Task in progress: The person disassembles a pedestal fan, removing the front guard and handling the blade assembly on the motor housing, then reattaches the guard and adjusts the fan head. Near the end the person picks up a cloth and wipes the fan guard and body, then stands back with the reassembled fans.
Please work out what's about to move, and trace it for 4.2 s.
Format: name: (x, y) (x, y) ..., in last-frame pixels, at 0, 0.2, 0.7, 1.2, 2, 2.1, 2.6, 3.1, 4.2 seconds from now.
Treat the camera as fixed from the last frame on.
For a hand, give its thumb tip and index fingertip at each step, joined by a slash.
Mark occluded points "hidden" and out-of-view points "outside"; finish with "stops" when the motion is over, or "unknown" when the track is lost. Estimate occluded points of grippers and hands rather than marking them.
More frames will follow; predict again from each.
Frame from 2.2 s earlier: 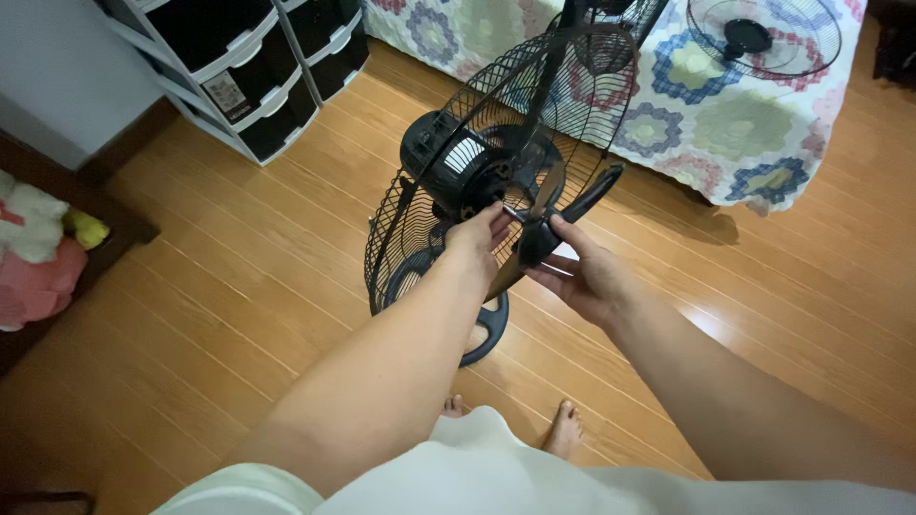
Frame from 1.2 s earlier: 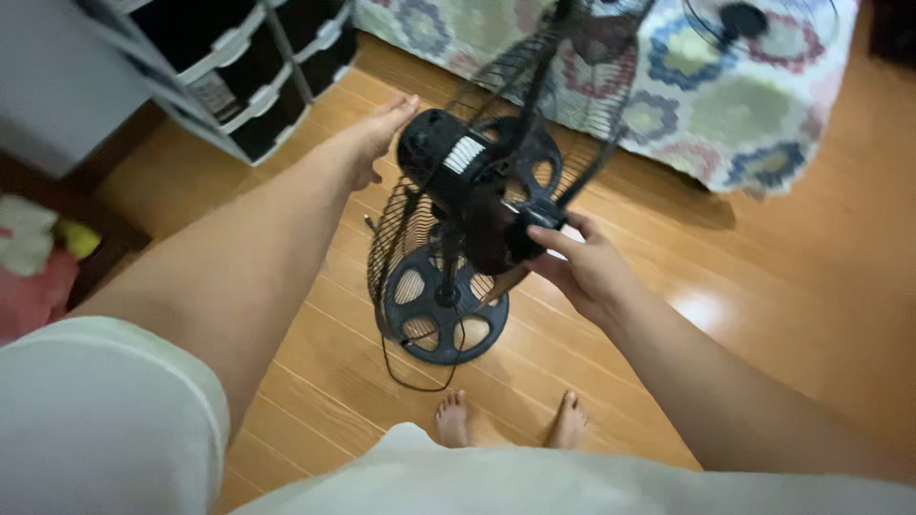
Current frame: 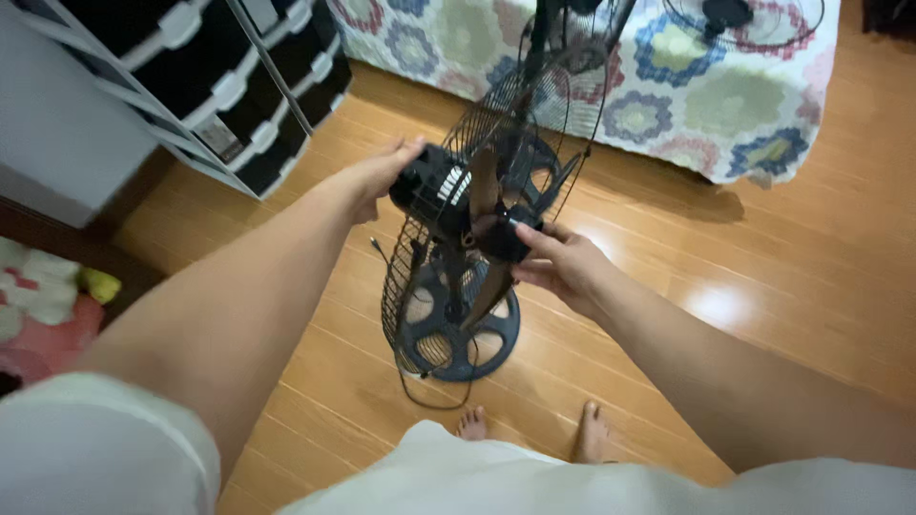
black three-blade fan propeller: (504, 233) (525, 176) (525, 176) (525, 176) (525, 176) (525, 176) (525, 176) (525, 176) (479, 229)
small black blade cap nut: (713, 29) (713, 29) (713, 29) (713, 29) (684, 60) (671, 72) (675, 92) (683, 138) hidden
left hand: (422, 142)/(411, 140) (354, 59)/(355, 62) (752, 27)/(730, 45) (758, 77)/(750, 82) (702, 79)/(703, 86) (706, 88)/(707, 94) (719, 89)/(717, 95) (657, 153)/(639, 148) (468, 239)/(457, 240)
right hand: (525, 230)/(524, 232) (541, 229)/(540, 233) (713, 163)/(696, 175) (821, 73)/(807, 91) (682, 75)/(663, 61) (670, 87)/(649, 70) (653, 74)/(645, 67) (725, 140)/(701, 113) (492, 239)/(497, 233)

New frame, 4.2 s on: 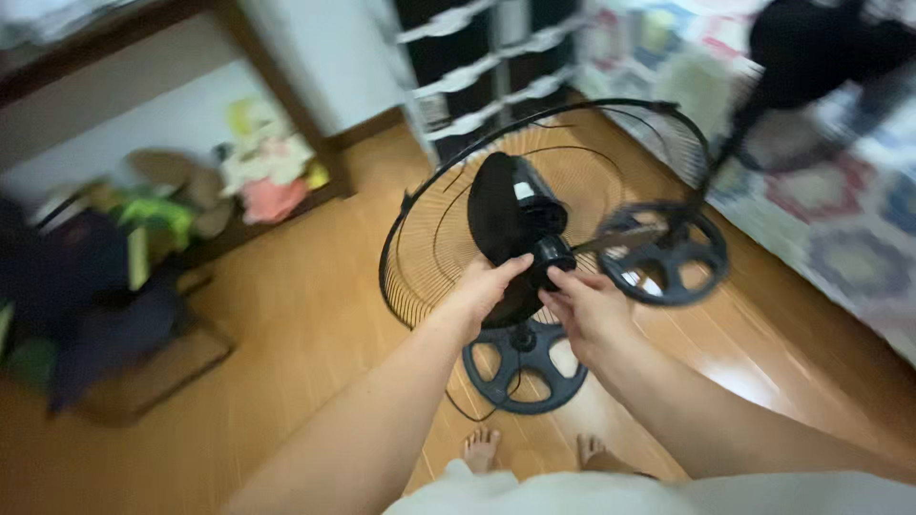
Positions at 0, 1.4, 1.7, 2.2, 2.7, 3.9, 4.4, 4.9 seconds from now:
left hand: (528, 259)/(527, 259) (557, 272)/(562, 270) (558, 270)/(562, 266) (561, 271)/(562, 267) (564, 271)/(566, 258) (562, 276)/(568, 273) (520, 286)/(516, 279) (697, 352)/(693, 363)
right hand: (557, 275)/(568, 275) (604, 291)/(600, 291) (567, 291)/(588, 280) (577, 285)/(599, 280) (577, 284)/(604, 275) (597, 280)/(599, 287) (623, 314)/(620, 327) outside

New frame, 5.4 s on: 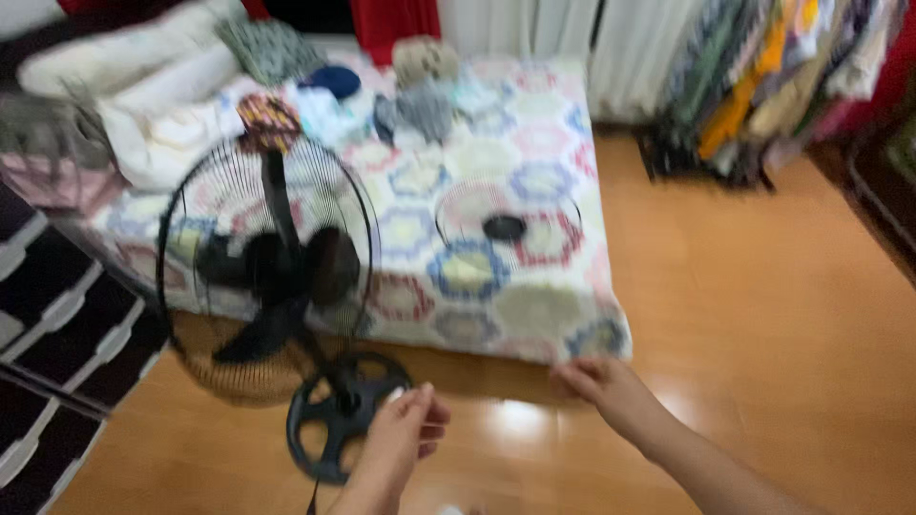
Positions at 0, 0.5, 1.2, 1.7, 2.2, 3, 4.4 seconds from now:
round black wire front fan guard: (507, 225) (507, 225) hidden hidden (486, 321) outside outside
left hand: (427, 376)/(442, 399) (399, 330)/(411, 334) (465, 444)/(475, 443) outside outside outside unknown
right hand: (560, 366)/(550, 377) (547, 303)/(544, 289) unknown

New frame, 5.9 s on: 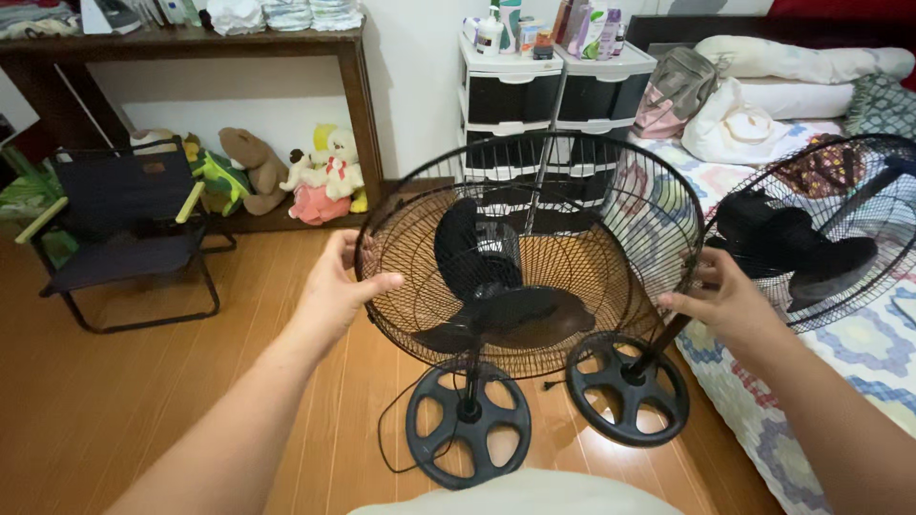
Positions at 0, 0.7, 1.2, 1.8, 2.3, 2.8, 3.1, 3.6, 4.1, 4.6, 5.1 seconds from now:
round black wire front fan guard: (527, 279) (508, 303) (504, 305) (501, 306) stops
left hand: (400, 280)/(373, 242) (398, 294)/(364, 259) (400, 294)/(368, 261) (404, 297)/(371, 245) (393, 302)/(376, 252) (414, 291)/(390, 222) (423, 285)/(407, 217) (420, 287)/(407, 217) (425, 283)/(405, 222) (429, 283)/(398, 217) (428, 283)/(395, 219)
right hand: (661, 298)/(691, 256) (619, 326)/(640, 292) (614, 330)/(636, 296) (612, 331)/(635, 283) (606, 328)/(631, 287) (607, 327)/(629, 269) (597, 315)/(617, 249) (615, 246)/(617, 245) (613, 240)/(620, 242) (576, 298)/(610, 212) (576, 293)/(609, 223)

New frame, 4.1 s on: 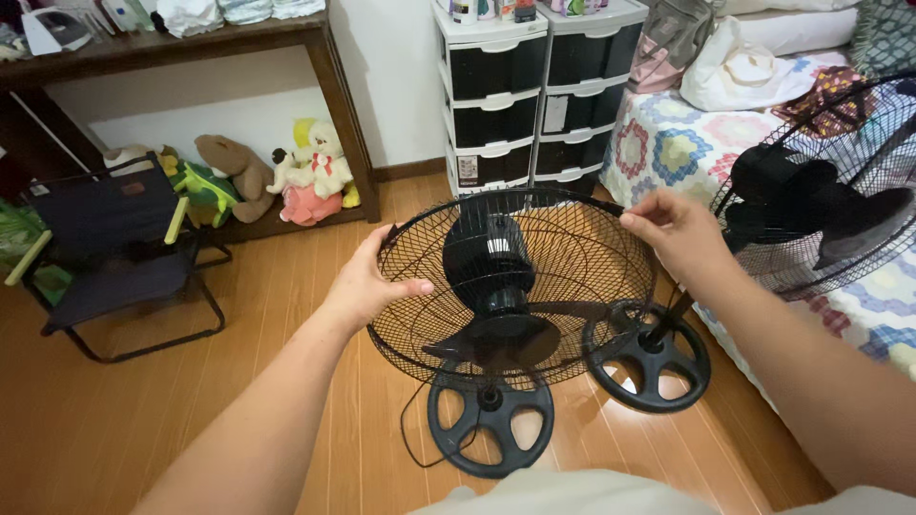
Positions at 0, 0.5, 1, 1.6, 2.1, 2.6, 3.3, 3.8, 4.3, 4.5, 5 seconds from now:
right hand: (626, 221)/(633, 221) (593, 289)/(622, 195) (593, 284)/(621, 205) (587, 245)/(610, 163) (444, 297)/(404, 207) (447, 295)/(403, 223) (456, 231)/(443, 177) (676, 305)/(656, 324) (643, 347)/(630, 321) (638, 338)/(632, 310) (662, 295)/(634, 293)

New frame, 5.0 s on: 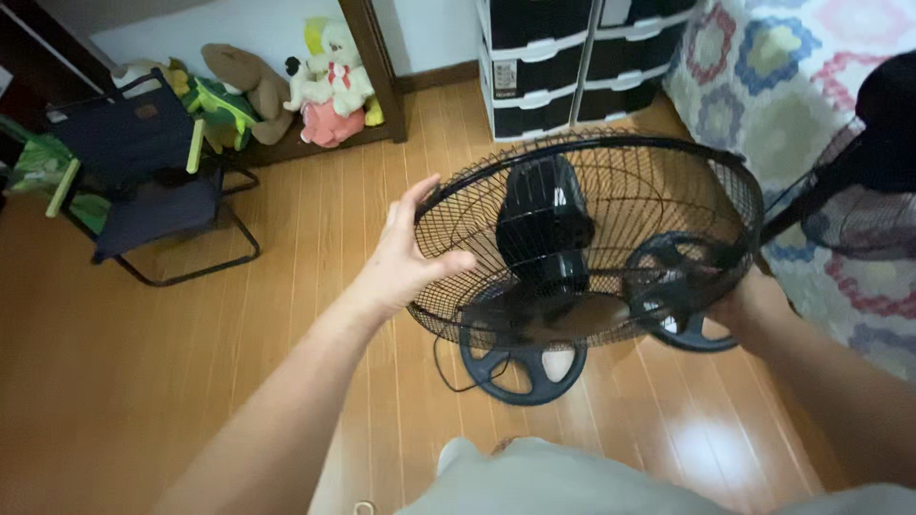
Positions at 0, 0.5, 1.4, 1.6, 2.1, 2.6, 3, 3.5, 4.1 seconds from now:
black pedestal fan: (548, 229) (543, 235) (548, 232) (547, 233) (547, 231) (554, 227) (529, 201) (502, 181) (474, 200)
round black wire front fan guard: (575, 275) (547, 285) (547, 275) (556, 283) (551, 283) (555, 285) (535, 257) (508, 226) (488, 239)
left hand: (477, 263)/(435, 176) (383, 284)/(401, 275) (404, 275)/(422, 274) (362, 239)/(386, 228) (489, 176)/(503, 138) (522, 242)/(530, 150) (485, 199)/(472, 119) (457, 155)/(437, 88) (427, 190)/(410, 115)
right hand: (736, 246)/(700, 242) (801, 95)/(729, 105) (680, 131)/(678, 152) (797, 136)/(742, 131) (745, 238)/(738, 209) (659, 261)/(643, 165) (616, 204)/(596, 119) (581, 158)/(554, 89) (551, 177)/(515, 104)

